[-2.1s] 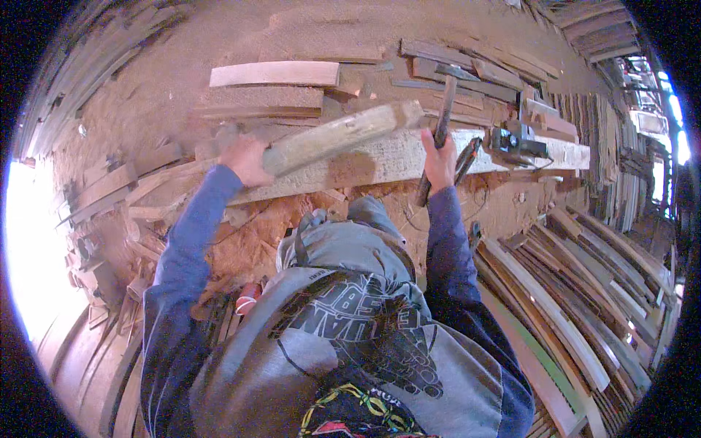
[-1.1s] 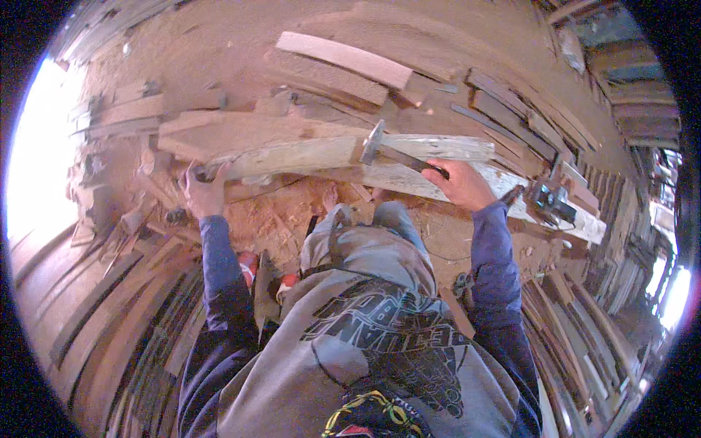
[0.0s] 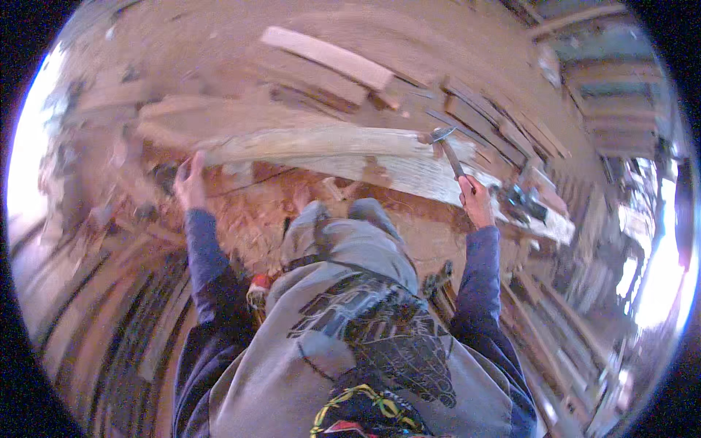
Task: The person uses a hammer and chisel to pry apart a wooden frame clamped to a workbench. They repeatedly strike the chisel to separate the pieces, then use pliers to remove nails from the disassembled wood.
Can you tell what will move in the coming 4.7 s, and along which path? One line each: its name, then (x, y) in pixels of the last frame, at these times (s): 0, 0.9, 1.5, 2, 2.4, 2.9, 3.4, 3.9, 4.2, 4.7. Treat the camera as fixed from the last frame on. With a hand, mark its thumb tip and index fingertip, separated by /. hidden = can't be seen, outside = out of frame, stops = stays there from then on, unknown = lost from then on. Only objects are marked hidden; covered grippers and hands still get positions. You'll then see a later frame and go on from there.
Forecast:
long pale wooden frame piece: (329, 140) (335, 141) (337, 150) (343, 160) (336, 160) (343, 150) (347, 149) (353, 157) (352, 155) (317, 153)
claw hammer: (455, 163) (492, 147) (496, 160) (479, 196) (431, 177) (324, 143) (321, 165) (476, 200) (478, 185) (445, 182)
small dark metal piece: (197, 169) (195, 168) (202, 136) (224, 126) (222, 136) (219, 143) (223, 178) (229, 163) (227, 168) (201, 171)
left hand: (200, 153)/(196, 156) (211, 158)/(205, 153) (228, 135)/(203, 135) (245, 135)/(218, 129) (242, 138)/(220, 125) (233, 138)/(224, 136) (231, 173)/(227, 172) (240, 160)/(231, 159) (239, 164)/(227, 161) (211, 160)/(201, 162)
right hand: (461, 180)/(460, 183) (468, 149)/(467, 151) (471, 163)/(475, 174) (483, 208)/(481, 212) (440, 189)/(444, 187) (335, 153)/(342, 150) (334, 174)/(343, 167) (467, 203)/(469, 212) (468, 182)/(466, 190) (442, 172)/(440, 179)

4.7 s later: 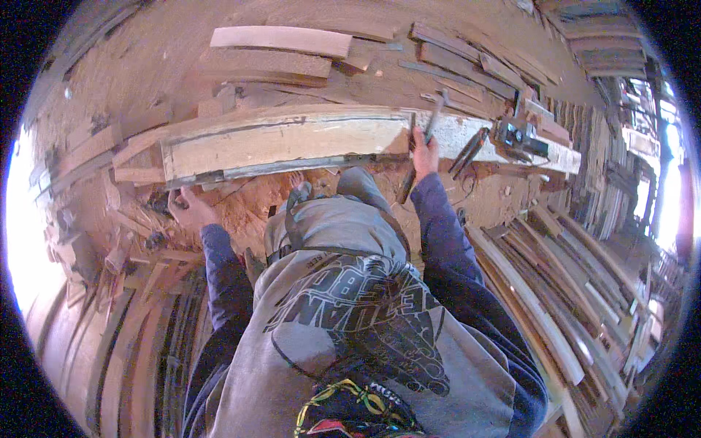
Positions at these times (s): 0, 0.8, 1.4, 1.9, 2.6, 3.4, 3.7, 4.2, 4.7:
long pale wooden frame piece: (287, 141) (329, 61) stops
claw hammer: (426, 137) (395, 189) (467, 141) (466, 135) hidden hidden hidden hidden hidden
wooden-handled chisel: hidden hidden hidden hidden hidden hidden hidden (341, 294) (360, 297)
hatchet with wooden handle: hidden hidden hidden hidden hidden (346, 299) (346, 299) (346, 283) (362, 294)
small dark metal piece: (179, 199) (353, 168) hidden hidden hidden hidden hidden hidden hidden
left hand: (183, 187)/(176, 190) (374, 172)/(369, 170) (314, 257)/(310, 255) (365, 294)/(361, 293) (378, 282)/(375, 282) (375, 286)/(373, 287) (351, 291)/(347, 295) (342, 293)/(338, 295) (367, 298)/(363, 301)
right hand: (419, 128)/(421, 134) (371, 183)/(371, 172) (448, 128)/(456, 129) (445, 126)/(453, 127) (447, 120)/(463, 115) (392, 185)/(386, 177) (361, 229)/(348, 226) (349, 254)/(336, 253) (395, 272)/(382, 264)

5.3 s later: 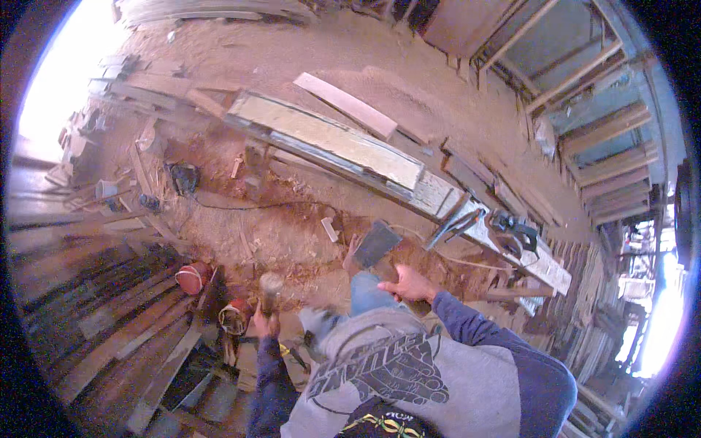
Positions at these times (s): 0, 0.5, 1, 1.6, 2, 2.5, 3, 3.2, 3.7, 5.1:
wooden-handled chisel: (267, 304) (479, 213) (486, 183) (482, 188) (486, 173) (483, 171) (483, 166) (483, 167) (480, 166) (485, 191)
hatchet with wooden handle: (386, 261) (493, 223) (498, 247) (506, 246) (510, 247) (516, 244) (552, 225) (619, 229) (640, 214) (571, 247)
left hand: (277, 309)/(264, 298) (467, 218)/(478, 203) (485, 194)/(490, 176) (482, 194)/(484, 177) (490, 182)/(487, 168) (487, 182)/(484, 164) (488, 176)/(483, 162) (487, 176)/(483, 161) (485, 177)/(481, 162) (481, 193)/(482, 183)
right hand: (379, 284)/(387, 280) (475, 243)/(471, 245) (480, 258)/(478, 262) (488, 258)/(486, 263) (490, 258)/(489, 262) (496, 258)/(497, 258) (537, 241)/(536, 238) (607, 223)/(597, 218) (624, 212)/(619, 213) (562, 249)/(557, 253)

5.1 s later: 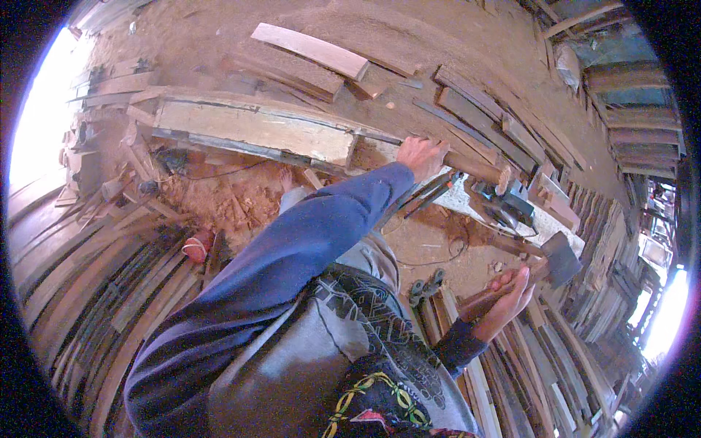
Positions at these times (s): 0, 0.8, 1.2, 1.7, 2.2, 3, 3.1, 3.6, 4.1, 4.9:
wooden-handled chisel: (445, 158) (284, 74) (296, 75) (304, 72) (322, 78) (362, 84) (361, 85) (359, 88) (346, 85) (265, 98)
hatchet with wooden handle: (541, 269) (500, 255) (458, 258) (430, 237) (401, 158) outside hidden outside (392, 56) (423, 231)
left hand: (439, 161)/(441, 147) (305, 62)/(301, 72) (317, 69)/(312, 75) (328, 70)/(320, 81) (347, 85)/(348, 84) (378, 101)/(380, 93) (376, 102)/(377, 92) (375, 105)/(375, 98) (365, 102)/(367, 97) (256, 79)/(255, 86)
right hand: (529, 268)/(523, 268) (478, 255)/(475, 255) (427, 263)/(426, 259) (393, 245)/(397, 241) (354, 197)/(372, 193) (390, 99)/(475, 56) unknown

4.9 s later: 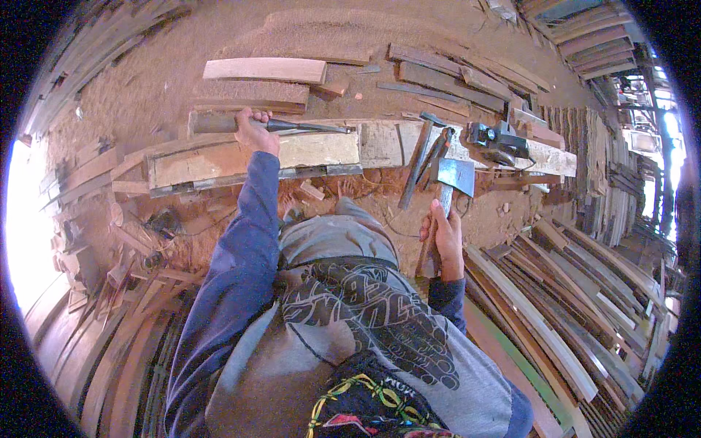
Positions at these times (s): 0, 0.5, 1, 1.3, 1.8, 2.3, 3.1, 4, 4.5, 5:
wooden-handled chisel: (261, 124) (273, 120) (342, 115) (343, 119) (337, 118) (336, 116) (343, 117) (330, 110) (315, 105) (322, 114)
hatchet with wooden handle: (448, 191) (445, 189) (455, 204) (452, 210) (446, 204) (442, 200) (435, 189) (431, 195) (479, 178) (432, 131)
left hand: (246, 108)/(248, 115) (265, 91)/(267, 99) (349, 132)/(339, 115) (351, 131)/(346, 116) (343, 132)/(338, 115) (345, 129)/(337, 115) (356, 133)/(350, 102) (342, 124)/(333, 107) (330, 114)/(318, 100) (331, 119)/(322, 106)
right hand: (436, 201)/(432, 210) (433, 200)/(429, 209) (442, 213)/(438, 223) (441, 217)/(436, 227) (436, 214)/(432, 224) (433, 211)/(428, 221) (428, 202)/(427, 213) (424, 215)/(421, 224) (458, 209)/(456, 189) (414, 168)/(423, 154)

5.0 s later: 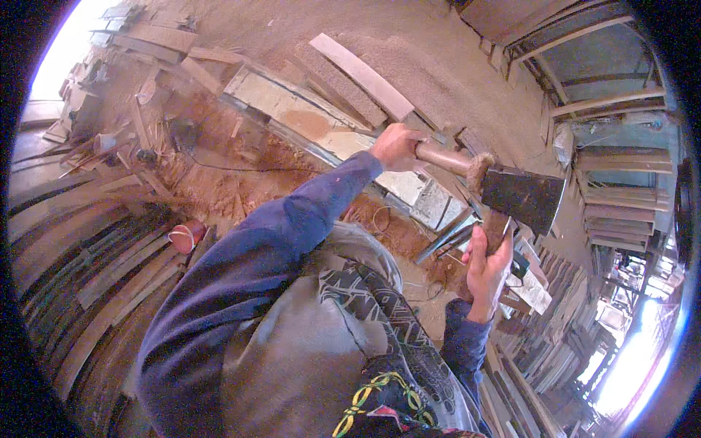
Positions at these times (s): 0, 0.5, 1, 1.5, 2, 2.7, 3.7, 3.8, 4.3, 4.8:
wooden-handled chisel: (421, 150) (415, 148) (414, 148) (419, 165) (400, 92) (322, 66) (379, 87) (375, 84) stops
hatchet with wooden handle: (504, 215) (493, 216) (548, 265) (501, 257) (488, 267) (468, 242) (520, 149) (665, 151) (550, 11) (464, 38)
left hand: (424, 159)/(425, 145) (420, 156)/(419, 144) (417, 159)/(418, 143) (414, 174)/(419, 164) (411, 99)/(402, 97) (345, 55)/(336, 59) (402, 93)/(390, 90) (398, 89)/(386, 86) stops
right hand: (480, 231)/(486, 226) (500, 231)/(501, 219) (515, 275)/(524, 243) (479, 260)/(478, 258) (467, 273)/(464, 275) (448, 253)/(444, 257) (501, 185)/(499, 190) (654, 153)/(623, 132) (566, 80)/(555, 64) (489, 85)/(491, 82)

